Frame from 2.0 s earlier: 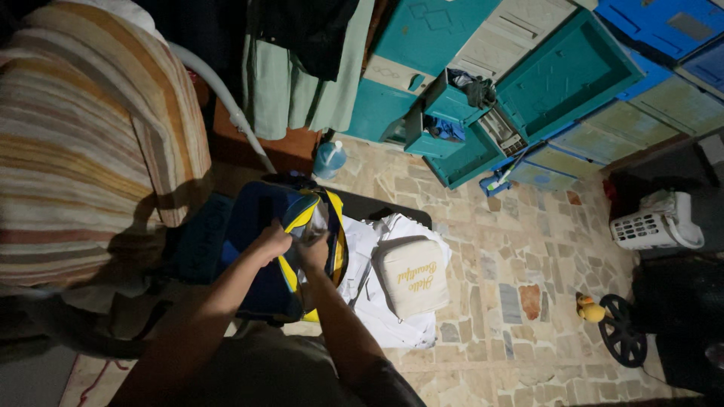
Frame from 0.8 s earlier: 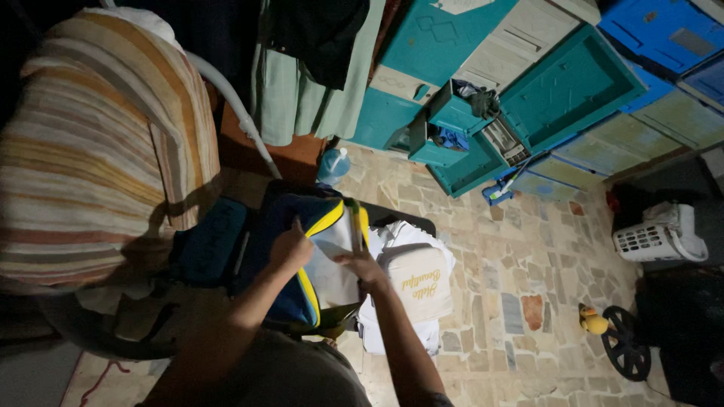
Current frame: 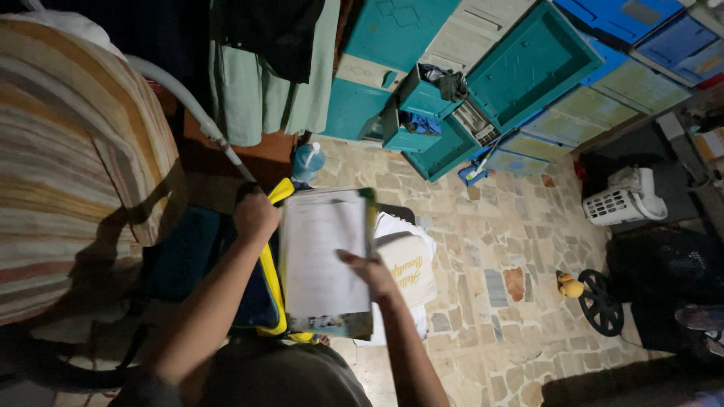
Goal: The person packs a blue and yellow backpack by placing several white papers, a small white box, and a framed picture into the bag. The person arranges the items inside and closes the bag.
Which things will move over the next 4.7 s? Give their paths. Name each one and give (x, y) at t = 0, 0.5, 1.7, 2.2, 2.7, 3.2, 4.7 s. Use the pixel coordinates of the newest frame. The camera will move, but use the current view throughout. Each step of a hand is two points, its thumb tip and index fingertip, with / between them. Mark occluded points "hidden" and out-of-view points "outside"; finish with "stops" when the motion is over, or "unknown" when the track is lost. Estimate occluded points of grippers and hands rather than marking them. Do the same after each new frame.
green booklet with printed papers: (328, 262) (393, 250) (335, 313) stops
stack of white papers: hidden hidden (280, 229) (298, 223) (281, 227) (363, 241) (405, 257)
left hand: (267, 205)/(263, 205) (235, 207)/(230, 204) (249, 215)/(245, 215) (263, 221)/(258, 218) (257, 217)/(253, 213) (241, 222)/(239, 227) (235, 232)/(241, 229)
right hand: (348, 261)/(342, 254) (404, 254)/(400, 249) (280, 263)/(305, 236) (286, 249)/(292, 247) (281, 248)/(281, 255) (405, 249)/(392, 249) (277, 252)/(286, 242)

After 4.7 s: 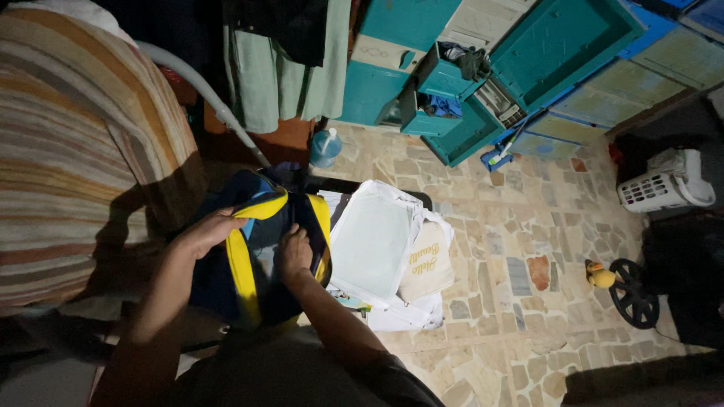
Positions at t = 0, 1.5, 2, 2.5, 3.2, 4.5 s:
blue and yellow backpack: (256, 249) (269, 241) (275, 243) (288, 244) (276, 246) (286, 238)
clear zip pouch with cloud picture: (269, 240) (444, 231) (392, 242) stops
folded white paper sheet: hidden (286, 238) (286, 238) (286, 238) (284, 230) (381, 255)
left hand: (245, 220)/(251, 217) (254, 191)/(260, 197) (267, 195)/(273, 192) (288, 211)/(299, 204) (265, 208)/(274, 206) (313, 218)/(314, 206)
right hand: (288, 239)/(296, 230) (472, 245)/(467, 242) (344, 241)/(352, 225) (274, 229)/(269, 230) (275, 231)/(275, 224) (441, 226)/(441, 215)

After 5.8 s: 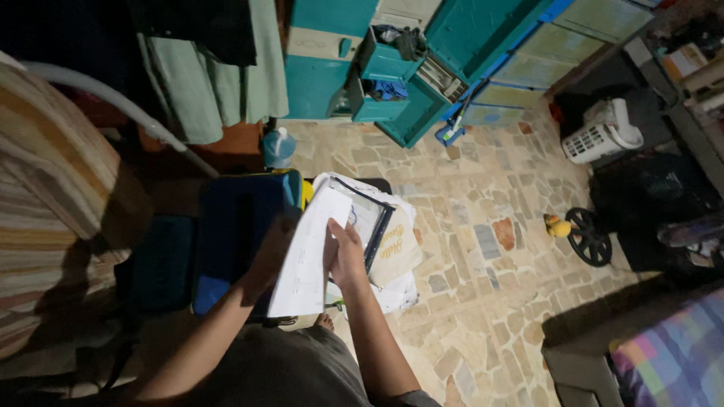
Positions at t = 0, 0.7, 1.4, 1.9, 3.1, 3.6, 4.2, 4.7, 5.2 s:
clear zip pouch with cloud picture: (362, 224) (362, 224) (362, 224) (362, 224) (362, 224) (358, 223) (348, 227) (348, 226) (367, 218)
folded white paper sheet: (308, 253) (304, 239) (325, 222) (355, 223) (474, 196) (461, 206) (434, 201) (425, 198) (468, 199)
left hand: (301, 228)/(303, 222) (296, 239)/(288, 243) (310, 225)/(312, 222) (330, 236)/(325, 220) (375, 270)/(360, 248) (372, 250)/(370, 251) (346, 266)/(345, 269) (355, 269)/(355, 273) (367, 240)/(366, 244)
right hand: (333, 224)/(326, 215) (327, 214)/(331, 216) (350, 226)/(345, 218) (356, 217)/(361, 207) (471, 203)/(467, 197) (462, 207)/(456, 202) (436, 199)/(428, 196) (435, 198)/(428, 194) (469, 206)/(465, 205)

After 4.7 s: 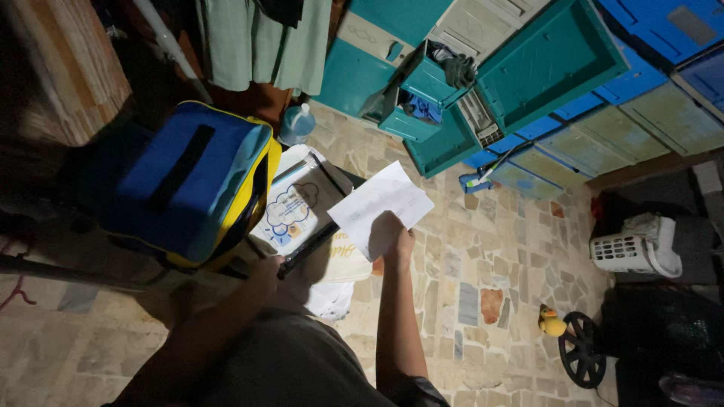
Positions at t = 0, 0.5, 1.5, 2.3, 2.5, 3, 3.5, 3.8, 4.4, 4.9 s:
clear zip pouch with cloud picture: (294, 208) (314, 207) (231, 161) (200, 150) (203, 151) (208, 160) (186, 147) (186, 149) (186, 151) (197, 150)
folded white paper sheet: (380, 210) (427, 231) (271, 211) (271, 211) (271, 211) (271, 211) (271, 211) (271, 211) (269, 219) (259, 229)
left hand: (286, 256)/(284, 260) (308, 230)/(307, 235) (220, 205)/(225, 209) (195, 203)/(206, 217) (204, 206)/(204, 226) (197, 213)/(203, 230) (186, 211)/(186, 167) (208, 213)/(216, 181) (215, 212)/(215, 197) (222, 200)/(222, 193)
right hand: (399, 218)/(393, 211) (431, 241)/(428, 238) (277, 208)/(276, 199) (173, 215)/(174, 206) (205, 213)/(202, 208) (295, 187)/(295, 184) (296, 183)/(297, 184) (308, 227)/(318, 224) (312, 239)/(304, 234) (291, 247)/(295, 240)

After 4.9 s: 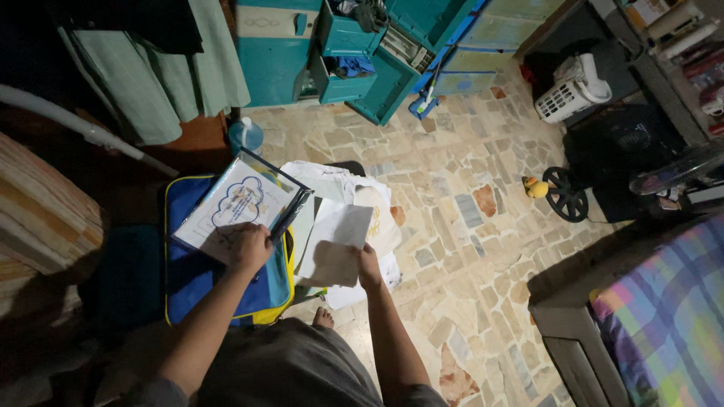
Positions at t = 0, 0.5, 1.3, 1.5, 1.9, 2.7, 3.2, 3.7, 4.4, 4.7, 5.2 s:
clear zip pouch with cloud picture: (241, 210) (245, 206) (255, 203) (262, 203) (273, 208) (281, 206) (285, 211) (236, 230) (238, 226) (222, 234) (229, 229)
folded white paper sheet: (336, 243) (346, 242) (314, 254) (308, 247) (310, 250) (327, 222) (330, 222) (295, 242) (284, 227) (268, 227) (271, 224)
left hand: (269, 240)/(266, 235) (267, 251)/(252, 212) (273, 234)/(268, 224) (280, 236)/(276, 219) (289, 239)/(287, 227) (300, 235)/(297, 232) (295, 245)/(298, 244) (297, 233)/(302, 226) (205, 230)/(199, 232) (194, 244)/(196, 243) (203, 245)/(207, 244)
right hand: (350, 246)/(346, 239) (365, 254)/(368, 244) (337, 261)/(333, 253) (333, 246)/(328, 240) (323, 247)/(318, 246) (336, 236)/(338, 214) (338, 242)/(349, 218) (306, 259)/(303, 252) (297, 244)/(294, 232) (297, 245)/(292, 237) (307, 237)/(297, 223)

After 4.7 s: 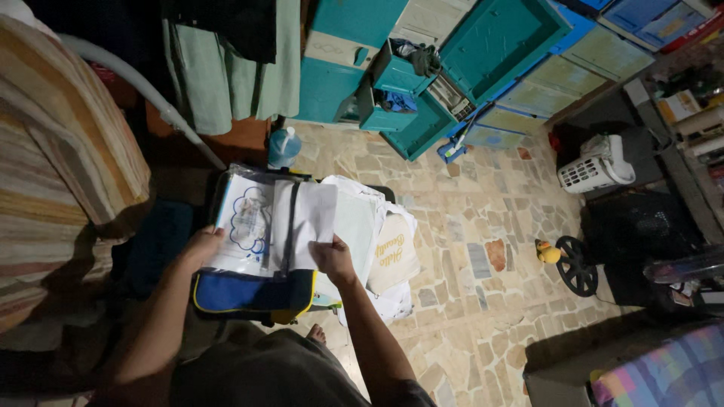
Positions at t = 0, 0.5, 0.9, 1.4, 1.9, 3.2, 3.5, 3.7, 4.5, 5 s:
clear zip pouch with cloud picture: (251, 224) (259, 221) (261, 223) (251, 223) (241, 225) (268, 245) (273, 247) (275, 249) (263, 248) (266, 247)
folded white paper sheet: (305, 226) (310, 226) (312, 229) (303, 227) (292, 230) (282, 240) hidden hidden hidden hidden
left hand: (224, 227)/(225, 227) (232, 230)/(234, 230) (235, 234)/(240, 237) (270, 249)/(254, 220) (271, 248)/(267, 243) (301, 254)/(298, 230) (298, 240)/(297, 229) (300, 220)/(303, 212) (311, 204)/(308, 204) (314, 202)/(310, 202)
right hand: (320, 251)/(317, 242) (330, 245)/(324, 230) (319, 251)/(315, 243) (322, 258)/(312, 246) (292, 276)/(288, 262) (287, 261)/(286, 250) (308, 250)/(307, 243) (324, 234)/(330, 229) (318, 206)/(318, 205) (313, 257)/(308, 251)

